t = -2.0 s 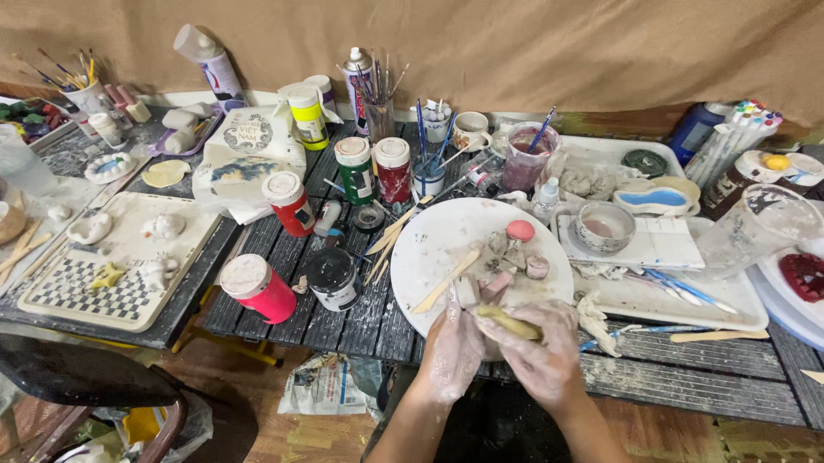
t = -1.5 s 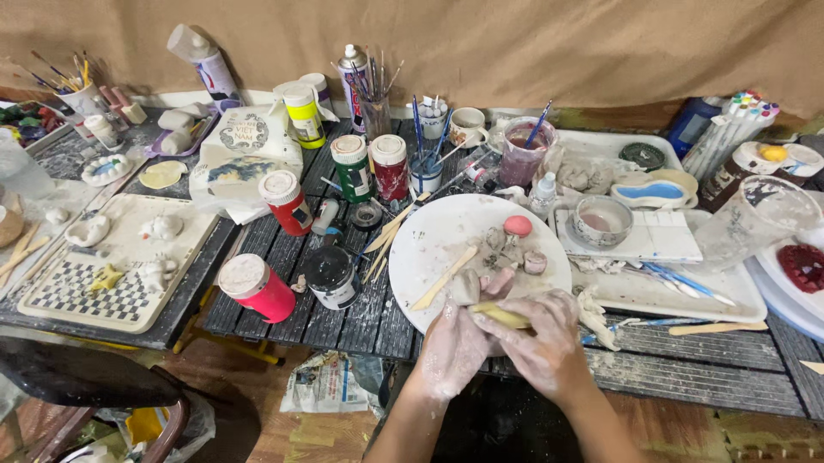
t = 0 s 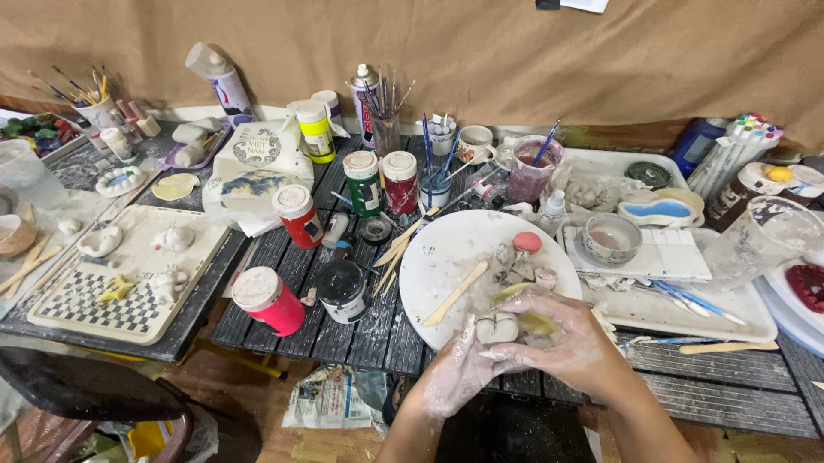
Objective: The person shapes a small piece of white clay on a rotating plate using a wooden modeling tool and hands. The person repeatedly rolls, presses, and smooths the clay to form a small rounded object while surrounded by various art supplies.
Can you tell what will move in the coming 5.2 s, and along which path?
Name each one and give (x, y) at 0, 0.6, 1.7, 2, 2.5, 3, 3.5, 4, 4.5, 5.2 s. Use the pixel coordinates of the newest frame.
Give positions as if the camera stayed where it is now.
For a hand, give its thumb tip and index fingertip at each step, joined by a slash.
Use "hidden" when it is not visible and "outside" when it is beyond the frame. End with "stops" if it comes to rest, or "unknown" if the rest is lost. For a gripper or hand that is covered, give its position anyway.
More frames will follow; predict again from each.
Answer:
heart-shaped white clay piece: (496, 328) (502, 323) (486, 309) (486, 313) (482, 306) (475, 309) (476, 309) (475, 305) (467, 302) (466, 308)
flat yellow sponge: (530, 315) (533, 311) (531, 306) (529, 307) (524, 340) (501, 337) (495, 340) (498, 347) (514, 328) (501, 339)
left hand: (467, 313)/(508, 301) (482, 326)/(506, 313) (462, 308)/(501, 303) (462, 305)/(508, 300) (458, 308)/(491, 289) (460, 308)/(495, 291) (456, 308)/(492, 290) (450, 306)/(486, 290) (443, 305)/(479, 284) (448, 312)/(473, 291)
right hand: (503, 353)/(503, 309) (519, 346)/(512, 295) (534, 339)/(547, 287) (525, 333)/(541, 291) (511, 341)/(519, 318) (498, 346)/(496, 318) (492, 345)/(489, 321) (496, 348)/(495, 331) (502, 328)/(505, 308) (489, 339)/(490, 319)

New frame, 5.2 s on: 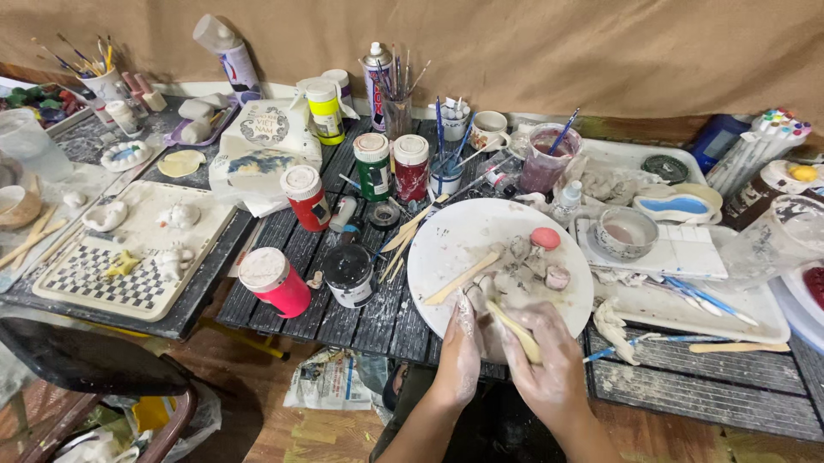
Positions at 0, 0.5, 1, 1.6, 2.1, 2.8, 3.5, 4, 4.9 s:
heart-shaped white clay piece: (478, 297) (479, 296) (477, 294) (475, 294) (479, 296) (480, 295) (463, 288) (464, 293) (458, 219)
flat yellow sponge: (515, 331) (495, 329) (504, 335) (529, 340) (575, 317) (530, 324) (525, 307) (567, 284) (567, 284)
left hand: (460, 301)/(485, 280) (459, 301)/(489, 279) (453, 299)/(489, 282) (451, 296)/(492, 277) (453, 291)/(489, 276) (455, 298)/(495, 283) (448, 290)/(459, 270) (441, 287)/(450, 276) (419, 278)/(423, 267)
right hand: (503, 330)/(504, 309) (494, 336)/(491, 310) (501, 337)/(501, 320) (514, 337)/(518, 323) (565, 316)/(577, 300) (520, 331)/(527, 310) (526, 306)/(530, 281) (476, 306)/(465, 277) (484, 247)/(481, 234)

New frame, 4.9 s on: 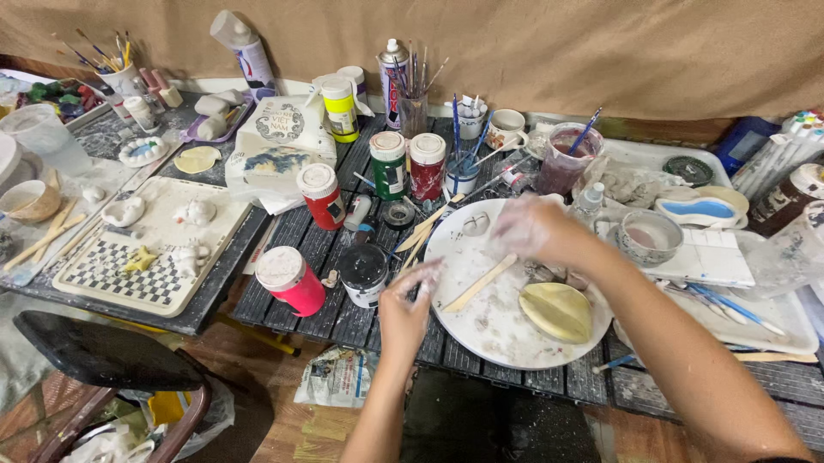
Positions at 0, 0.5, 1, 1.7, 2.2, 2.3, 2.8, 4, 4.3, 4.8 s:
heart-shaped white clay piece: (476, 224) (470, 229) (459, 235) (459, 241) (457, 242) (457, 241) (458, 244) (455, 245) (454, 246) (456, 253)
wooden modeling tool: (480, 283) (508, 313) (518, 282) (531, 242) (529, 246) (531, 245) (526, 248) (512, 259) (530, 258) (521, 263)
left hand: (436, 282)/(441, 272) (462, 235)/(456, 209) (473, 246)/(467, 225) (459, 254)/(467, 227) (456, 258)/(460, 232) (457, 257)/(461, 231) (458, 258)/(462, 233) (457, 260)/(457, 234) (453, 261)/(456, 235) (457, 266)/(458, 242)
right hand: (503, 252)/(499, 239) (500, 304)/(482, 273) (507, 299)/(506, 292) (508, 265)/(499, 249) (504, 263)/(493, 246) (502, 259)/(491, 246) (498, 257)/(490, 250) (498, 273)/(486, 265) (509, 275)/(505, 271) (498, 275)/(489, 256)

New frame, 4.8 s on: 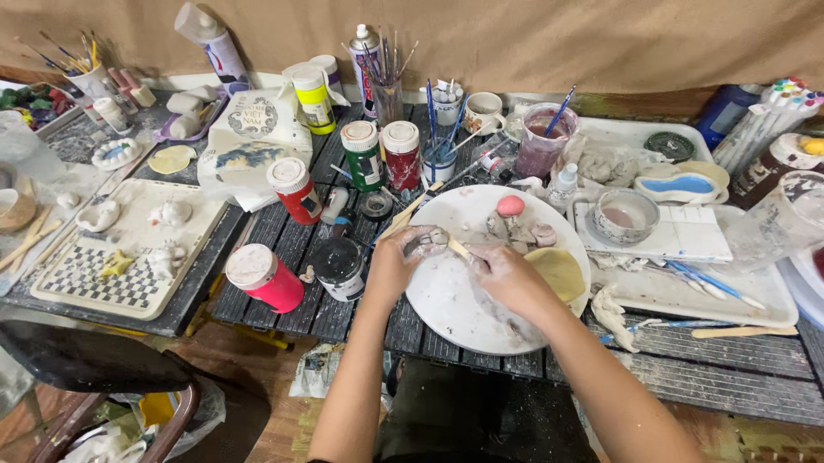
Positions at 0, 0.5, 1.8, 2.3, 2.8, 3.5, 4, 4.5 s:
wooden modeling tool: (462, 251) (460, 251) (462, 259) (471, 260) (475, 262) (492, 246) (486, 255) (507, 255)
right hand: (472, 261)/(463, 242) (474, 264)/(477, 260) (476, 270)/(469, 260) (485, 272)/(474, 254) (488, 273)/(486, 274) (503, 257)/(492, 251) (502, 266)/(502, 263) (521, 272)/(521, 258)

